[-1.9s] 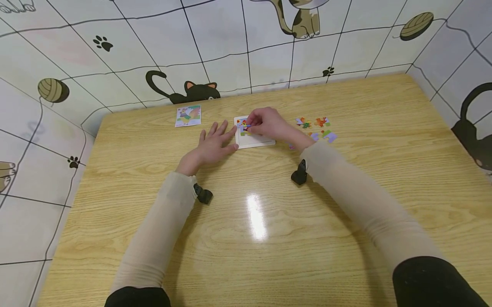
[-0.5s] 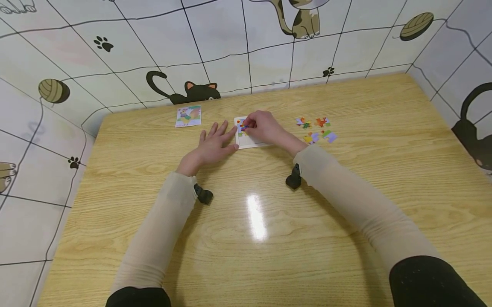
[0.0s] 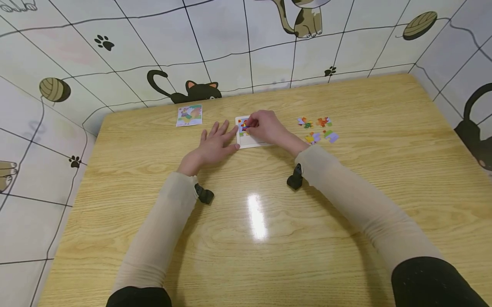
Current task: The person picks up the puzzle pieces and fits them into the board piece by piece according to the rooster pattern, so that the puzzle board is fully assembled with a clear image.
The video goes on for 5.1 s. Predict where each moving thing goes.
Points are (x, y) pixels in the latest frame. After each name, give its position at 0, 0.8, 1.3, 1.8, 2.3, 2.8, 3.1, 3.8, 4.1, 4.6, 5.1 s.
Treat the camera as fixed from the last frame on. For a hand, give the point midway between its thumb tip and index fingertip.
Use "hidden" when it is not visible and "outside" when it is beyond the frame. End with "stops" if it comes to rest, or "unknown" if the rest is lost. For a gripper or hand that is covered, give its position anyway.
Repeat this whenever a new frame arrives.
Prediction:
right hand: (250, 129) (250, 129) (250, 130) (250, 132) (250, 131) (251, 129) (265, 122) (312, 116) (315, 117) (312, 120) (310, 121)

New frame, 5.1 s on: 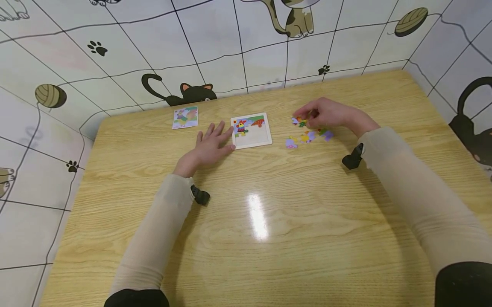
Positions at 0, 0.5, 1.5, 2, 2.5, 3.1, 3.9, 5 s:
green and lavender rooster-body puzzle piece: (300, 122) (299, 121) (301, 119) (301, 119) (297, 115) (276, 121) (254, 128) (249, 130)
right hand: (305, 120) (303, 121) (304, 118) (306, 115) (302, 112) (280, 119) (259, 123) (255, 125)

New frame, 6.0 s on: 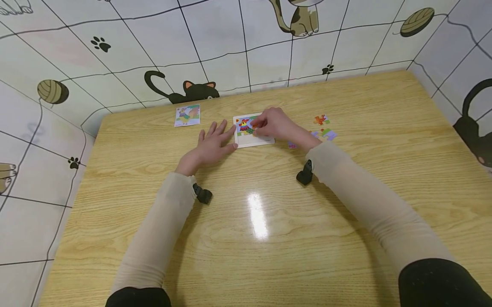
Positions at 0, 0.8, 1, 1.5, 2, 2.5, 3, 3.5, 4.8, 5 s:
right hand: (256, 129) (255, 129) (255, 128) (256, 129) (263, 119) (309, 112) (323, 115) (322, 120) (323, 117) (318, 115)

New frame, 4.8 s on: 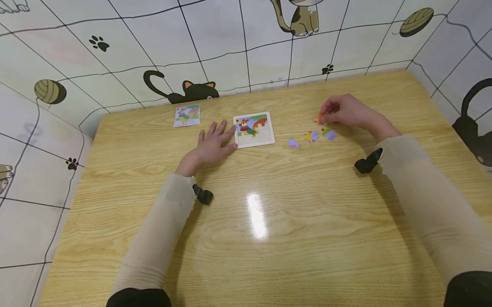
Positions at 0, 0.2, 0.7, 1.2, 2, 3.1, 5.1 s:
orange rooster-tail puzzle piece: (321, 119) (314, 117) (295, 117) (277, 122) (261, 126) stops
right hand: (323, 117) (318, 115) (298, 115) (279, 119) (264, 124) stops

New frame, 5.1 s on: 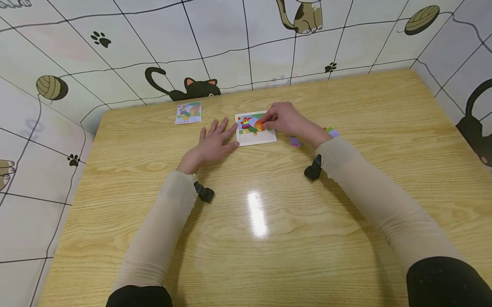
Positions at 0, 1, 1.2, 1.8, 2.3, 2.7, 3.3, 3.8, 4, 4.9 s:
right hand: (265, 125) (264, 127) (264, 127) (264, 126) (264, 126) (264, 127) (277, 123) (300, 134) (300, 138) (298, 135)

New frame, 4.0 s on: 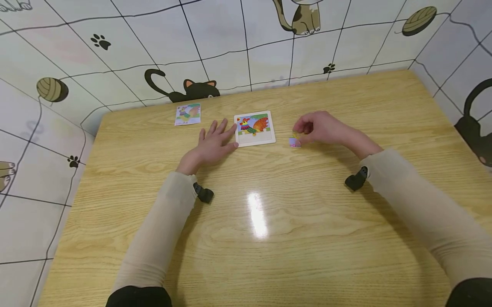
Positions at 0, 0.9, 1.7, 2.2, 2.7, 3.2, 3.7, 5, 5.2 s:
lavender and pink corner puzzle piece: (294, 142) (293, 136) (258, 134) (244, 136) stops
right hand: (299, 138) (296, 135) (261, 128) (249, 132) (247, 134) (247, 135) (247, 136) (282, 127) (303, 131)

